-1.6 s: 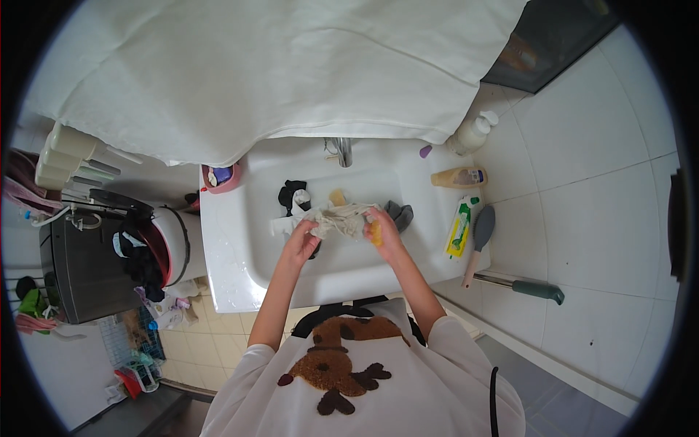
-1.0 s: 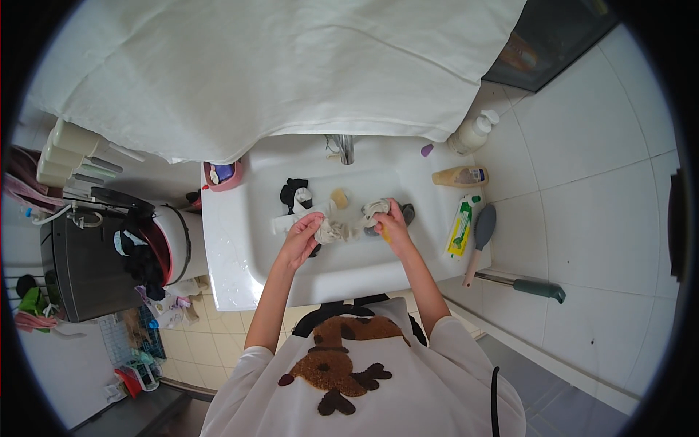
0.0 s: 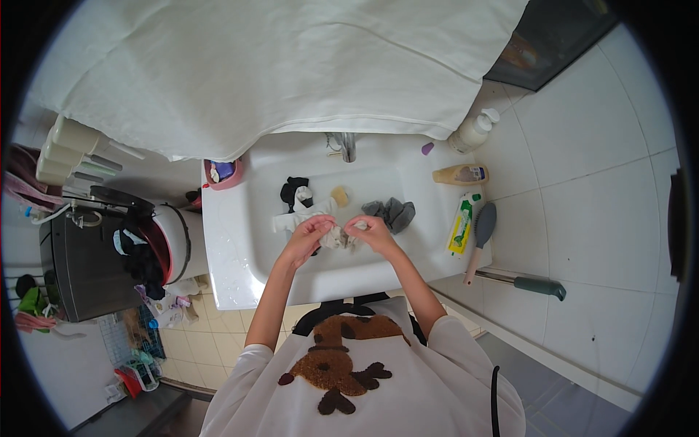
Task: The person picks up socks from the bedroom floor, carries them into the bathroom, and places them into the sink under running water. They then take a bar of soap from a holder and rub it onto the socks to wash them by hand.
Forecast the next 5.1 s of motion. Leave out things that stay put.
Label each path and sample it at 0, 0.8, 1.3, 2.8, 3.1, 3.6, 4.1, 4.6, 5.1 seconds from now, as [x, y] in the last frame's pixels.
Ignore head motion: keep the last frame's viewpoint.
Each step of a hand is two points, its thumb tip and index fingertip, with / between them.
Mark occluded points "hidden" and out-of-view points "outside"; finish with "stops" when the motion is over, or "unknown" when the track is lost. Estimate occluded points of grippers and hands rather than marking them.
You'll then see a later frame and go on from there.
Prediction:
beige sock: [340, 237] [329, 229] [333, 217] [339, 233] [326, 220] [337, 227] [325, 223] [335, 224] [320, 228]
yellow soap bar: hidden [363, 236] [358, 217] [350, 216] [338, 227] [350, 210] [334, 224] [329, 232] [325, 240]
left hand: [328, 225]/[333, 220] [319, 220]/[329, 217] [329, 218]/[332, 217] [332, 218]/[337, 216] [330, 220]/[336, 217] [332, 223]/[344, 217] [326, 220]/[339, 216] [316, 220]/[320, 208] [312, 223]/[330, 219]
right hand: [346, 234]/[345, 230] [353, 211]/[350, 214] [355, 211]/[368, 198] [335, 220]/[342, 214] [338, 215]/[338, 210] [344, 209]/[344, 202] [335, 217]/[335, 211] [340, 219]/[335, 221] [320, 231]/[324, 223]

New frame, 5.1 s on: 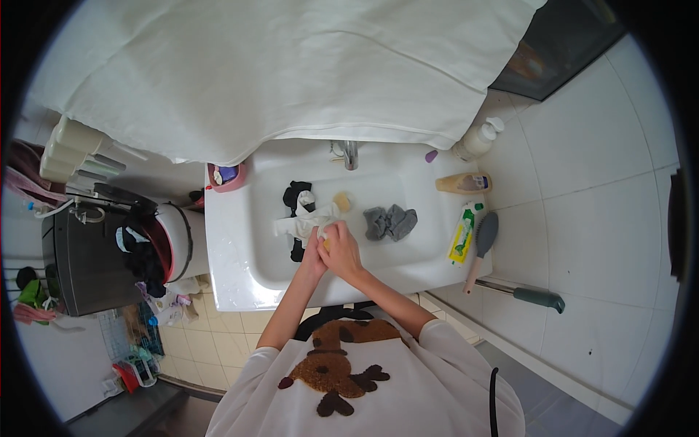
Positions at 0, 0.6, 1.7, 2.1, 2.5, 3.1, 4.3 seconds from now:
beige sock: [322, 233] [338, 248] [338, 248] [341, 248] [330, 256] [338, 247] [323, 240]
yellow soap bar: [327, 245] hidden hidden hidden [331, 231] [347, 216] [330, 238]
left hand: [314, 228]/[332, 223] [341, 228]/[349, 228] [338, 226]/[347, 226] [348, 228]/[357, 231] [344, 227]/[350, 231] [337, 220]/[349, 222] [333, 221]/[341, 224]
right hand: [321, 236]/[326, 228] [338, 216]/[341, 216] [336, 216]/[338, 216] [344, 211]/[345, 211] [330, 225]/[331, 222] [340, 213]/[343, 209] [330, 231]/[329, 228]

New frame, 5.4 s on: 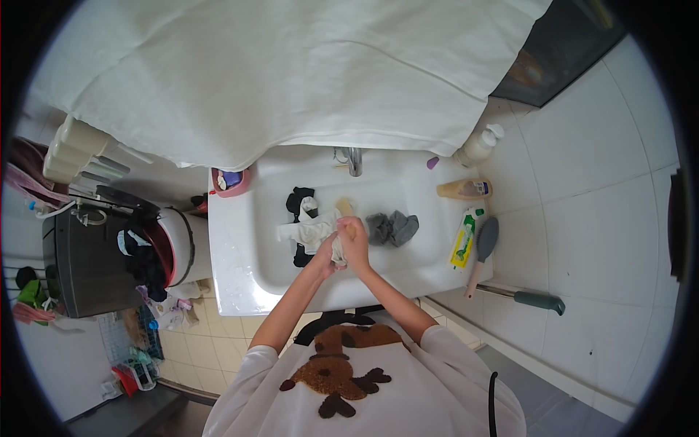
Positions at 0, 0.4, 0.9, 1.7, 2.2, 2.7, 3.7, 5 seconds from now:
beige sock: [337, 250] [339, 252] [339, 257] [337, 265] [338, 242] [334, 234] [323, 249] [339, 228]
yellow soap bar: [348, 229] [350, 228] [327, 254] [339, 234] [352, 235] stops
left hand: [344, 235]/[352, 238] [344, 234]/[354, 241] [332, 230]/[343, 231] [336, 229]/[348, 234] [330, 226]/[342, 237] [329, 237]/[336, 235] [328, 232]/[335, 233] [337, 228]/[347, 232]
right hand: [337, 230]/[340, 229] [335, 231]/[337, 230] [324, 244]/[328, 238] [328, 235]/[331, 231] [342, 224]/[347, 224] [355, 241]/[358, 226] [323, 252]/[325, 246] [335, 227]/[344, 236]

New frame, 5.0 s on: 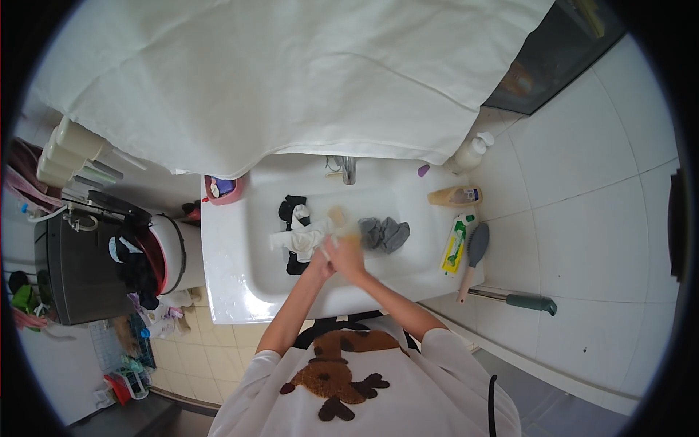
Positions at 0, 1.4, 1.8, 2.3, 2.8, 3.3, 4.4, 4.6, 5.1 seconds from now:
beige sock: [333, 235] [331, 241] [345, 232] [329, 245] [332, 240] [338, 232] [332, 242] [333, 254] [348, 249]
left hand: [332, 235]/[342, 239] [331, 235]/[338, 240] [332, 235]/[342, 241] [334, 232]/[342, 237] [321, 231]/[329, 232] [336, 236]/[348, 239] [333, 233]/[342, 232] [338, 235]/[346, 237] [337, 235]/[347, 238]
right hand: [330, 234]/[338, 243] [330, 237]/[335, 243] [331, 233]/[338, 242] [327, 238]/[333, 240] [344, 225]/[345, 228] [328, 234]/[336, 242] [331, 227]/[336, 234] [335, 224]/[339, 230] [347, 221]/[348, 229]

